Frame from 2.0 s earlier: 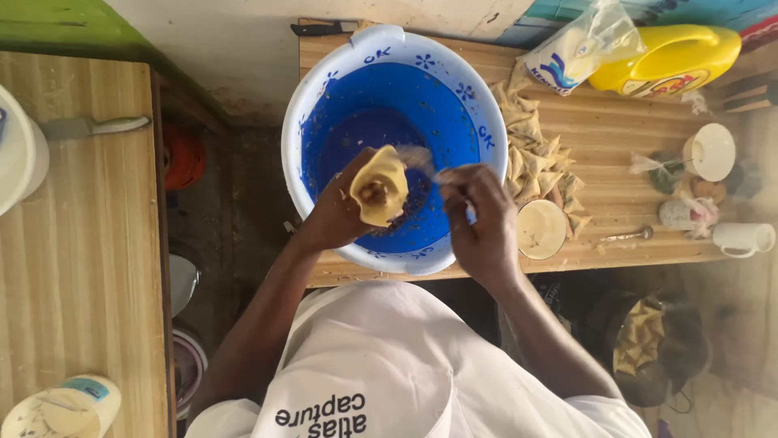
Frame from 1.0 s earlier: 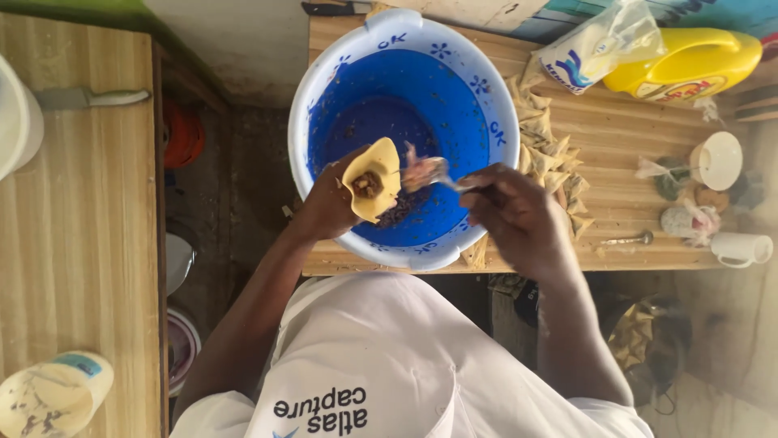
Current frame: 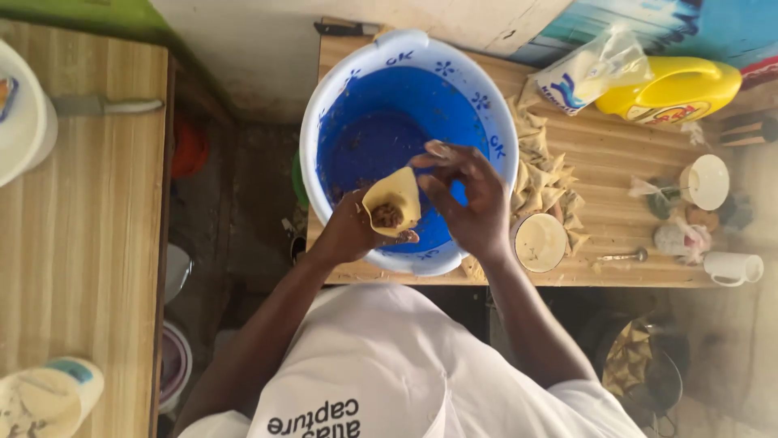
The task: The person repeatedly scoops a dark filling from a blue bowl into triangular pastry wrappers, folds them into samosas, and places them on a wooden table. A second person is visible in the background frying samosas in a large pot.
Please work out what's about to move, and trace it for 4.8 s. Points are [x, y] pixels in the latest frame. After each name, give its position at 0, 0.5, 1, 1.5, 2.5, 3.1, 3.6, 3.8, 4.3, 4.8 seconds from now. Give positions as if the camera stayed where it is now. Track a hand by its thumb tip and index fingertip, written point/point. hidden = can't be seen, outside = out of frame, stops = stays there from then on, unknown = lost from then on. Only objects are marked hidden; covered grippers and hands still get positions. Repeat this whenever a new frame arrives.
triangular samosa wrapper: [391, 203] [413, 202] [411, 220] [465, 219] [512, 245] [483, 204] [541, 235] hidden hidden hidden
triangular samosa wrapper: hidden hidden hidden hidden hidden hidden hidden hidden [483, 266] [534, 213]
left hand: [410, 244]/[399, 203] [429, 242]/[425, 221] [423, 233]/[432, 218] [450, 230]/[462, 204] [515, 267]/[518, 237] [475, 200]/[477, 178] [540, 252]/[542, 228] [572, 212]/[579, 198] [549, 224]/[561, 208] [497, 260]/[500, 218]
right hand: [417, 179]/[426, 145] [445, 233]/[427, 182] [431, 237]/[436, 211] [481, 230]/[495, 214] [602, 275]/[611, 268] [492, 230]/[508, 236] [544, 268]/[575, 254] [558, 279]/[578, 266] [477, 263]/[479, 249] [535, 234]/[547, 227]

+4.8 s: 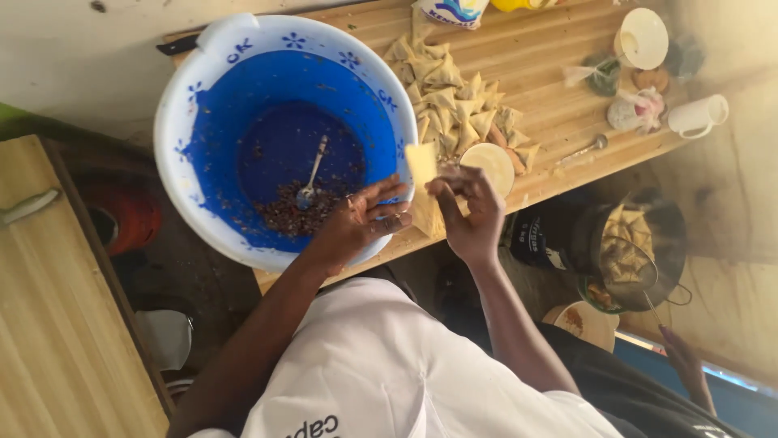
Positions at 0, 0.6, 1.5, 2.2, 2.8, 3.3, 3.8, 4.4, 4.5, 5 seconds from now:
blue plastic bucket with white rim: [286, 144] [286, 144] [302, 145] [297, 168] [311, 158] [312, 157] [299, 151] [303, 153] [301, 153] [300, 158]
metal spoon: [314, 174] [314, 174] [314, 174] hidden hidden hidden hidden hidden hidden [367, 205]
triangular samosa wrapper: [422, 163] [360, 196] [222, 192] [197, 194] [160, 191] [161, 186] [152, 186] [173, 187] [175, 188] [181, 184]
left hand: [405, 226]/[399, 180] [355, 213]/[336, 178] [251, 210]/[203, 163] [239, 194]/[193, 179] [210, 178]/[185, 194] [216, 175]/[193, 184] [197, 176]/[179, 187] [228, 184]/[188, 182] [225, 179]/[180, 174] [217, 179]/[180, 164]
right hand: [433, 183]/[439, 172] [377, 190]/[381, 167] [397, 136]/[409, 97] [321, 182]/[316, 183] [273, 133]/[275, 129] [267, 153]/[272, 161] [325, 173]/[312, 168] [365, 136]/[370, 138] [364, 161]/[369, 164] [375, 195]/[372, 195]

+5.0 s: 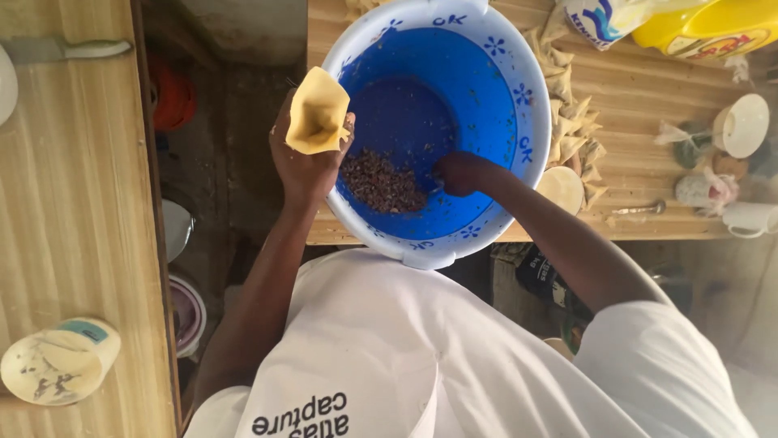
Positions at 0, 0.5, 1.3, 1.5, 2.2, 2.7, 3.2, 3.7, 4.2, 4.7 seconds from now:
blue plastic bucket with white rim: [434, 130] [416, 123] stops
metal spoon: [433, 189] [477, 174] hidden hidden hidden [454, 168] stops
triangular samosa wrapper: [317, 113] [392, 153] [389, 184] [399, 166] [450, 173] [467, 191] [498, 181] [515, 181] [506, 217] [509, 174]
left hand: [351, 121]/[327, 93] [406, 184]/[407, 131] [410, 220]/[407, 181] [434, 204]/[410, 188] [444, 200]/[440, 193] [476, 229]/[494, 184] [499, 185]/[499, 163] [519, 196]/[526, 168] [493, 237]/[502, 201] [525, 191]/[521, 143]
right hand: [448, 182]/[443, 181] [517, 204]/[511, 189] [430, 147]/[420, 110] [437, 159]/[451, 121] [461, 204]/[446, 196] [488, 212]/[500, 188] [556, 218]/[569, 202] [515, 217]/[538, 214] [553, 269]/[581, 219] [498, 206]/[552, 173]

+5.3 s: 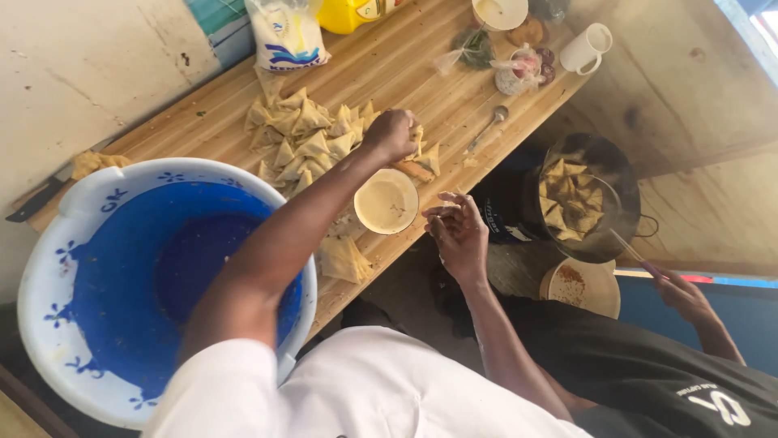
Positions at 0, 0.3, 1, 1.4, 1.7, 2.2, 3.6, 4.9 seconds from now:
metal spoon: [184, 316] [184, 316] [184, 316] [184, 316] [184, 316] hidden hidden [250, 231]
triangular samosa wrapper: hidden hidden hidden [334, 235] [245, 298] [226, 294] [77, 400] [126, 357]
left hand: [410, 148]/[412, 134] [404, 156]/[394, 126] [180, 354]/[165, 314] [226, 359]/[239, 319] [253, 319]/[240, 271] [222, 310]/[203, 284] [117, 416]/[70, 390] [161, 375]/[124, 332]
right hand: [428, 218]/[439, 196] [419, 230]/[421, 211] [348, 275]/[339, 249] [321, 228]/[315, 212] [261, 276]/[264, 240] [237, 289]/[232, 261] [283, 256]/[271, 262] [220, 294]/[195, 287]

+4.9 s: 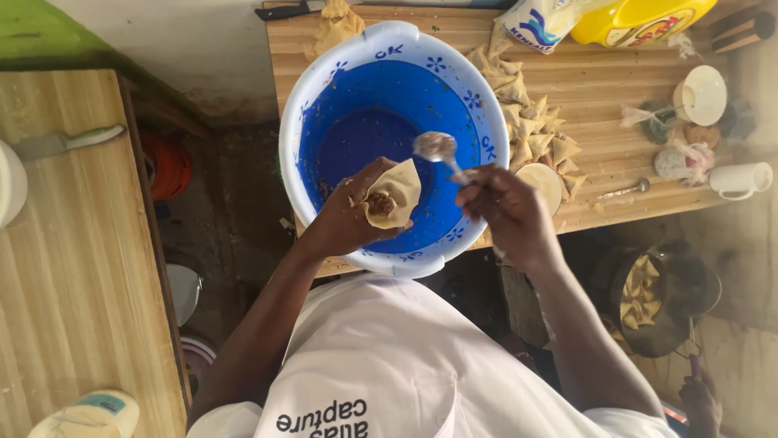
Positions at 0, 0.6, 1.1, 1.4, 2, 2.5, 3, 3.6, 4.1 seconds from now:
metal spoon: [447, 158] [364, 132] stops
triangular samosa wrapper: [391, 196] [398, 196] [391, 206] [417, 202] [417, 198] [428, 203] [419, 208] [436, 188] [439, 189]
left hand: [404, 225]/[406, 177] [424, 237]/[417, 194] [416, 226]/[415, 221] [427, 217]/[427, 213] [434, 225]/[432, 215] [430, 222]/[439, 213] [437, 225]/[456, 205] [436, 187]/[432, 170] [443, 199]/[440, 180]
right hand: [473, 194]/[462, 177] [439, 194]/[434, 169] [426, 221]/[404, 173] [420, 207]/[434, 163] [450, 221]/[436, 176] [433, 211]/[451, 175] [433, 226]/[439, 204] [511, 232]/[522, 213] [496, 221]/[515, 219]

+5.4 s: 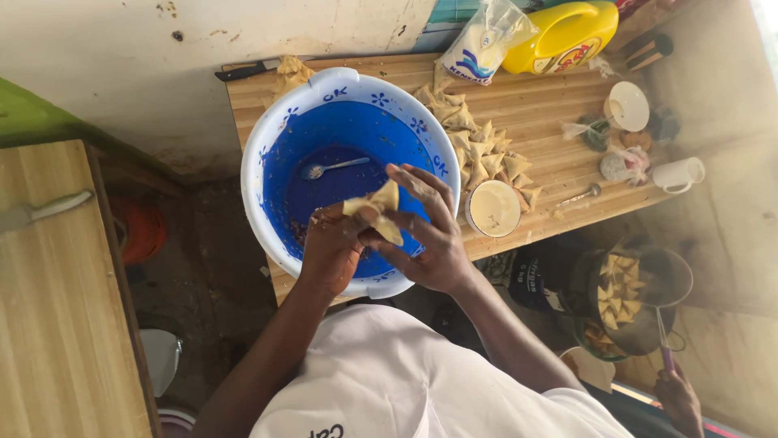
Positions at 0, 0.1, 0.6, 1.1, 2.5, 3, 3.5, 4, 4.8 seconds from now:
metal spoon: [334, 167] [334, 167] [334, 167] [334, 167] [334, 167] [326, 167] [332, 167] [371, 225] [399, 213]
triangular samosa wrapper: [377, 211] [370, 201] [461, 205] hidden hidden hidden hidden hidden hidden
triangular samosa wrapper: hidden hidden hidden [463, 253] [396, 258] [311, 239] [284, 208] [289, 209] [359, 233]
left hand: [373, 217]/[371, 210] [366, 193]/[368, 193] [472, 226]/[469, 207] [494, 161]/[497, 154] [391, 254]/[389, 196] [347, 267]/[329, 224] [319, 224]/[285, 190] [333, 223]/[297, 190] [374, 258]/[368, 215]
right hand: [369, 236]/[377, 215] [381, 231]/[384, 228] [460, 234]/[491, 202] [457, 257]/[459, 237] [407, 250]/[410, 233] [340, 158]/[329, 159] [346, 170]/[344, 168] [382, 223]/[385, 229] [405, 227]/[402, 196]

